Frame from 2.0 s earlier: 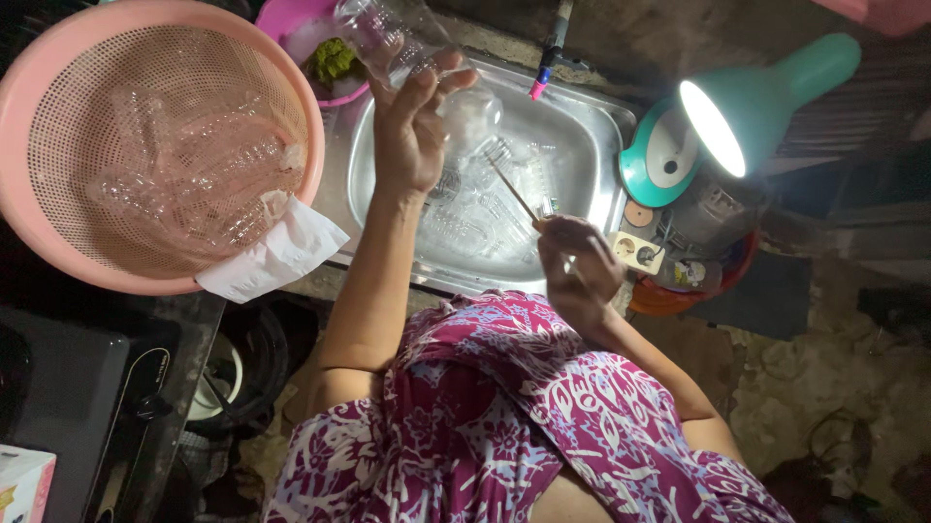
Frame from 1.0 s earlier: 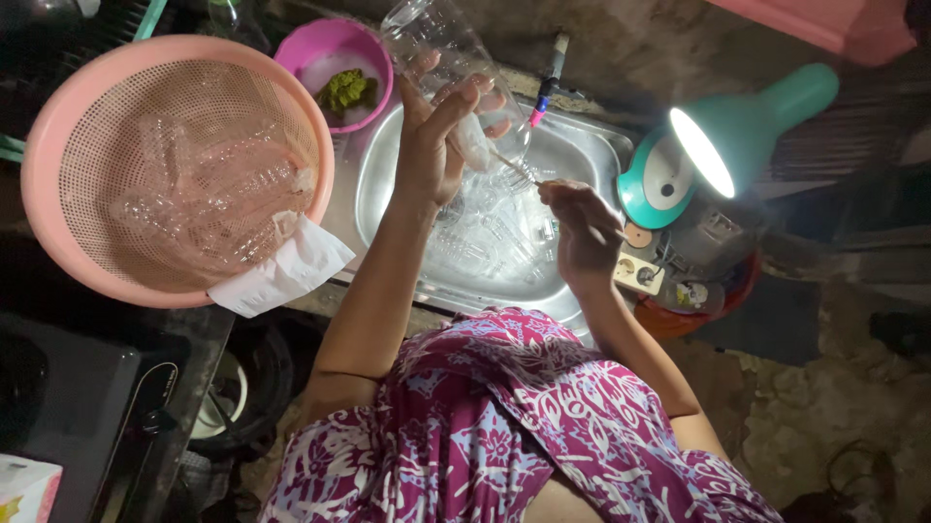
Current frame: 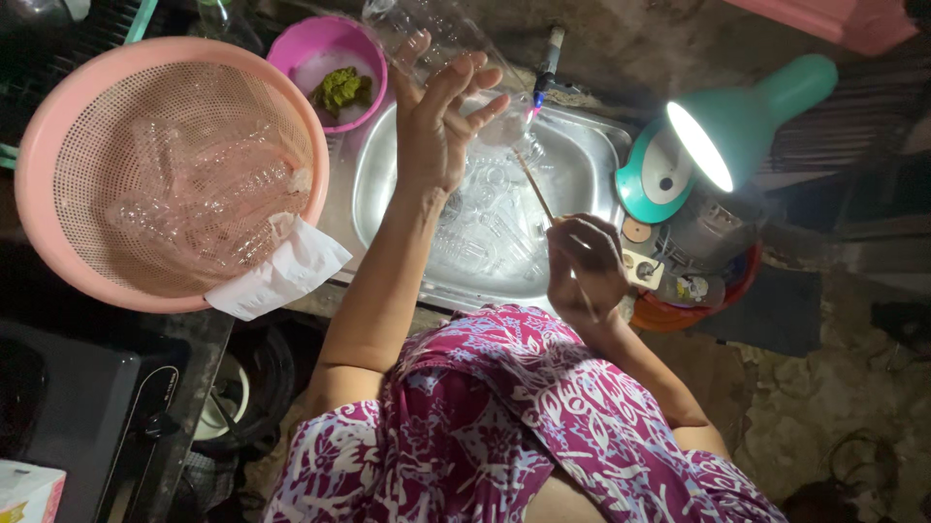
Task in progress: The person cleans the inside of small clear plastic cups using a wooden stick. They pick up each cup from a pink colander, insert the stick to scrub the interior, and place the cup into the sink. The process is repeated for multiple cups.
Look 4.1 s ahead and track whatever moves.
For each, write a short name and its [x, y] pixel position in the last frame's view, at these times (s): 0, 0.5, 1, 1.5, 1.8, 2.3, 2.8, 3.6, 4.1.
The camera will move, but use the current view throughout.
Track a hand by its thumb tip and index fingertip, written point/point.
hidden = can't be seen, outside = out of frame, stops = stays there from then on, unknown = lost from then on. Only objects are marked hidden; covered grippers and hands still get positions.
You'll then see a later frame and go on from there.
wooden stick: [548, 214] [547, 222] [558, 222] [548, 201] [549, 197] [551, 203] [513, 161] [497, 245] [495, 246]
clear plastic bottle: [448, 61] [454, 73] [443, 73] [409, 100] [388, 116] [378, 117] [414, 156] [414, 257] [418, 253]
white tissue wad: [502, 125] [504, 134] [510, 130] [486, 157] [480, 175] [512, 178] [506, 223] hidden hidden
left hand: [458, 69]/[420, 32] [456, 65]/[452, 56] [439, 61]/[433, 51] [431, 109]/[389, 88] [412, 118]/[375, 108] [403, 123]/[371, 115] [375, 139]/[401, 160] [396, 234]/[404, 247] [399, 231]/[408, 250]
right hand: [553, 233]/[555, 231] [551, 246]/[547, 242] [556, 247]/[554, 245] [521, 184]/[523, 170] [513, 191]/[517, 189] [539, 178]/[534, 180] [482, 165]/[490, 152] [480, 255]/[489, 234] [479, 255]/[490, 236]

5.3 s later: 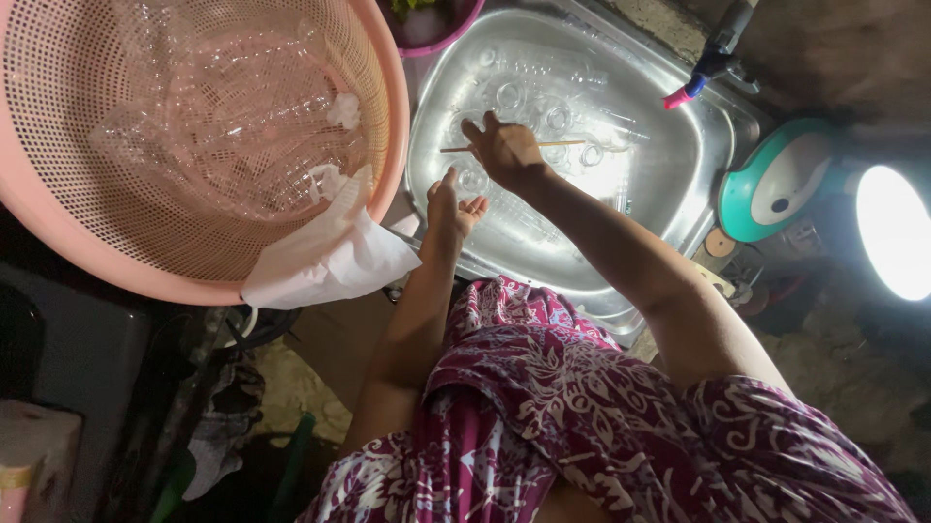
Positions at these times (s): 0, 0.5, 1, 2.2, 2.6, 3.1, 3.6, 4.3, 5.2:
wooden stick: [514, 145] [556, 146] [630, 94] [606, 94] [613, 99] [649, 144] [673, 176] [672, 168] [645, 240]
clear plastic bottle: [553, 70] [553, 70] hidden hidden hidden [636, 141] [628, 147] [644, 138] [615, 200]
clear plastic bottle: [553, 116] [548, 115] [544, 113] [541, 118] [542, 118] [566, 128] [570, 132] [548, 147] [539, 167]
left hand: [452, 168]/[444, 180] [448, 165]/[428, 175] [569, 128]/[570, 114] [563, 131]/[561, 127] [562, 131]/[563, 126] [567, 141]/[574, 127] [596, 185]/[606, 168] [601, 181]/[602, 175] [593, 236]/[597, 230]
right hand: [470, 147]/[467, 124] [503, 125]/[503, 102] [607, 94]/[620, 78] [568, 84]/[570, 80] [571, 88]/[573, 76] [632, 187]/[639, 182] [671, 140]/[671, 140] [643, 150]/[646, 140] [633, 238]/[638, 236]

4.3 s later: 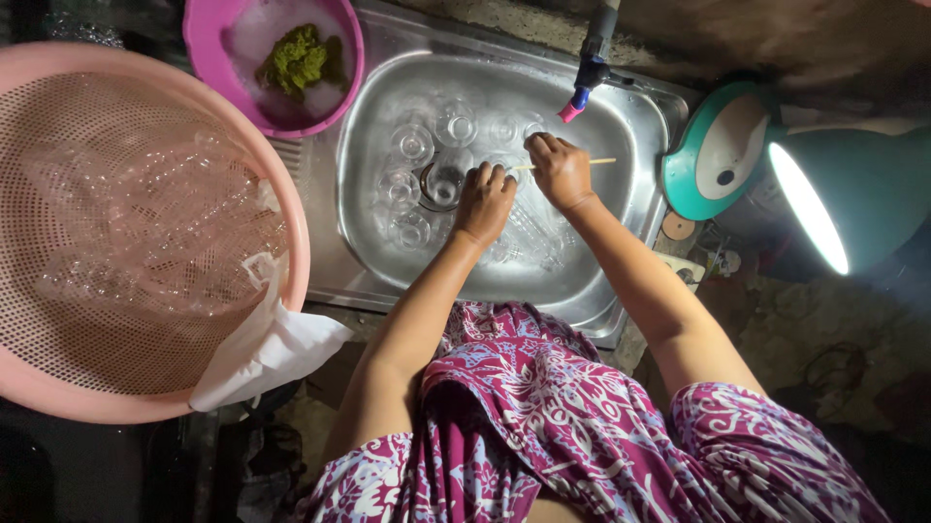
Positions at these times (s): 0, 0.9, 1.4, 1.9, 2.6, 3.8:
wooden stick: [563, 164] [579, 232] [569, 252] [569, 251] [573, 191] [551, 296]
clear plastic bottle: [535, 142] [542, 202] [548, 186] [548, 186] [555, 175] [542, 183]
clear plastic bottle: [451, 174] [453, 193] [453, 193] [452, 190] [472, 177] [466, 176]
left hand: [507, 193]/[507, 186] [515, 245]/[516, 238] [484, 246]/[487, 231] [500, 233]/[500, 220] [478, 198]/[486, 172] [504, 280]/[503, 270]
right hand: [533, 156]/[530, 146] [567, 233]/[572, 229] [552, 242]/[578, 224] [553, 228]/[573, 216] [537, 167]/[553, 156] [531, 272]/[536, 271]

